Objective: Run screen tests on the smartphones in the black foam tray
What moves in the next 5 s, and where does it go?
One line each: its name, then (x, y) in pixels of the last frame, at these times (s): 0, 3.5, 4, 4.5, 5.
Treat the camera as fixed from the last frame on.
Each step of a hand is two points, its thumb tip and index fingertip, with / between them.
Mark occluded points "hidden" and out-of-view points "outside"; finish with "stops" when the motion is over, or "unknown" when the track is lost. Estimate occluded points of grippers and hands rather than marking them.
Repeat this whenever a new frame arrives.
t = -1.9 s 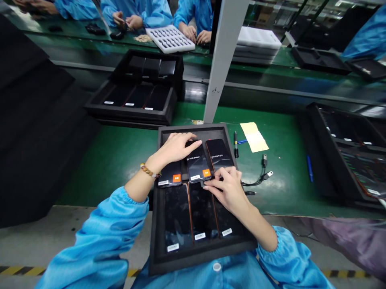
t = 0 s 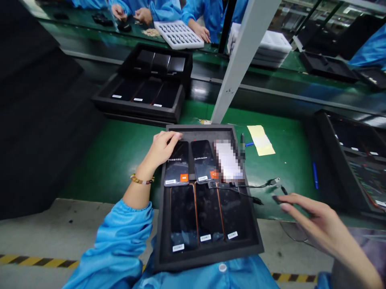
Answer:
bunch of black USB adapter cables: (250, 188) (253, 179) stops
right hand: (236, 213)/(233, 207) (179, 192)/(168, 178) (189, 181)/(178, 172) (197, 178)/(187, 170) (190, 182)/(179, 174)

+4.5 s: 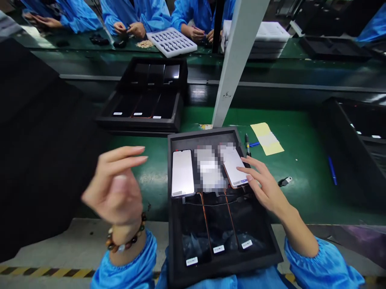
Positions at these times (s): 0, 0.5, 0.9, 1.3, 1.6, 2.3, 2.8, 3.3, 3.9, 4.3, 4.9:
bunch of black USB adapter cables: (282, 183) (282, 183) (282, 183) (282, 183) (282, 183) (282, 183) (282, 183) (282, 183) (254, 197) (265, 204) (252, 206)
right hand: (206, 184)/(194, 175) (199, 189)/(186, 181) (191, 188)/(177, 181) (208, 173)/(197, 168) (187, 178)/(176, 171) (205, 173)/(193, 164) (207, 172)/(196, 163) (209, 182)/(202, 170) (200, 199)/(204, 195) (199, 197)/(203, 197) (186, 206)/(190, 208)

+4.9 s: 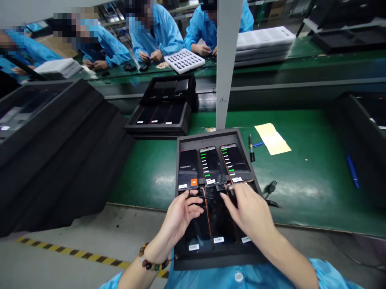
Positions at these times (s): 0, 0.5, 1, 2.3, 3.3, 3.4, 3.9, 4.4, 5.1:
bunch of black USB adapter cables: (232, 192) (246, 195) (268, 205) (280, 162) stops
left hand: (145, 197)/(152, 197) (145, 198)/(148, 202) (194, 209)/(197, 195) (143, 182)/(145, 177) (136, 180)/(140, 177) (134, 183)/(139, 183) (122, 174)/(129, 172) (123, 179)/(132, 177) (152, 174)/(158, 169)
right hand: (183, 198)/(188, 201) (174, 191)/(175, 197) (211, 211)/(218, 210) (198, 172)/(190, 169) (205, 165)/(195, 160) (204, 165)/(194, 160) (177, 172)/(168, 167) (203, 166)/(194, 162) (198, 163)/(189, 158)

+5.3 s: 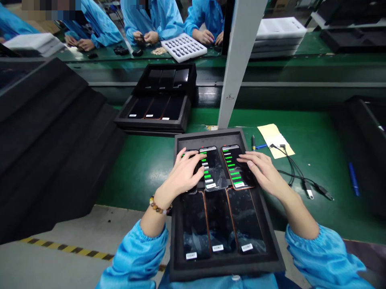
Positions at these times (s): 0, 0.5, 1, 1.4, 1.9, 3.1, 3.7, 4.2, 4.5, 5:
left hand: (158, 171)/(164, 164) (131, 171)/(138, 169) (155, 178)/(163, 175) (157, 171)/(164, 163) (157, 170)/(163, 161) (131, 179)/(137, 169) (134, 191)/(137, 179) (130, 198)/(137, 190) (117, 192)/(126, 185) (120, 191)/(128, 184)
right hand: (205, 167)/(194, 162) (196, 168)/(185, 166) (203, 168)/(192, 163) (204, 170)/(193, 165) (204, 171)/(193, 166) (181, 176)/(171, 170) (191, 186)/(177, 176) (181, 172)/(170, 165) (180, 173)/(169, 165) (178, 171)/(166, 165)

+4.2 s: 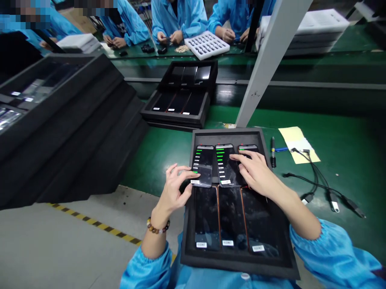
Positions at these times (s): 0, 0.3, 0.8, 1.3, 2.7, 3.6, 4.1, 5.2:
black foam tray: (232, 196) (232, 196) (232, 196) (232, 196) (232, 196) (232, 196) (232, 196) (241, 208)
smartphone with white label: (203, 166) (203, 166) (203, 166) (202, 169) (214, 164) stops
orange-edged smartphone: (252, 163) (252, 163) (252, 163) (258, 168) (271, 169) stops
orange-edged smartphone: (206, 218) (206, 218) (206, 218) (206, 218) (211, 227) (210, 242) (202, 240) (202, 240)
orange-edged smartphone: (231, 217) (231, 217) (231, 217) (231, 217) (231, 217) (240, 232) (242, 247) (234, 248)
orange-edged smartphone: (258, 221) (258, 221) (258, 221) (258, 221) (268, 230) (276, 249) (281, 261) (271, 261)
left hand: (146, 188)/(153, 182) (136, 181)/(144, 175) (138, 180)/(145, 175) (155, 191)/(143, 165) (169, 197)/(164, 200) (190, 205)/(189, 191) (213, 202)/(199, 204) (151, 196)/(144, 179)
right hand: (198, 170)/(187, 161) (198, 170)/(187, 162) (196, 168)/(183, 161) (214, 194)/(224, 162) (211, 213)/(217, 201) (234, 238)/(235, 219) (214, 220)/(212, 203) (237, 236)/(240, 215)

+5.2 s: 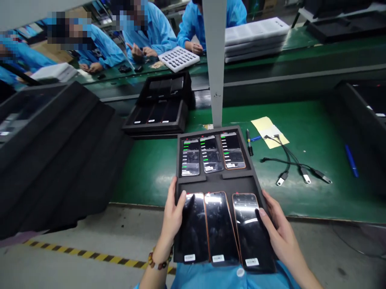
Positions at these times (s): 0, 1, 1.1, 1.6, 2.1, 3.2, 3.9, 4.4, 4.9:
black foam tray: (218, 190) (211, 182) (211, 183) (216, 191) stops
orange-edged smartphone: (220, 228) (220, 228) (220, 228) (220, 228) (220, 228) (221, 239) (217, 227) stops
orange-edged smartphone: (250, 230) (250, 230) (250, 230) (249, 237) (251, 236) (254, 238) (248, 231) stops
left hand: (137, 196)/(130, 182) (136, 183)/(136, 171) (138, 184)/(140, 174) (155, 207)/(160, 195) (155, 211)/(163, 193) (190, 244)/(186, 220) (137, 227)/(144, 221) (134, 218)/(141, 205) (157, 227)/(168, 212)
right hand: (218, 215)/(220, 196) (218, 212)/(223, 198) (217, 211)/(222, 196) (191, 247)/(190, 219) (194, 236)/(193, 213) (219, 231)/(222, 220) (220, 252)/(207, 231) (211, 219)/(200, 201) (226, 233)/(215, 213)

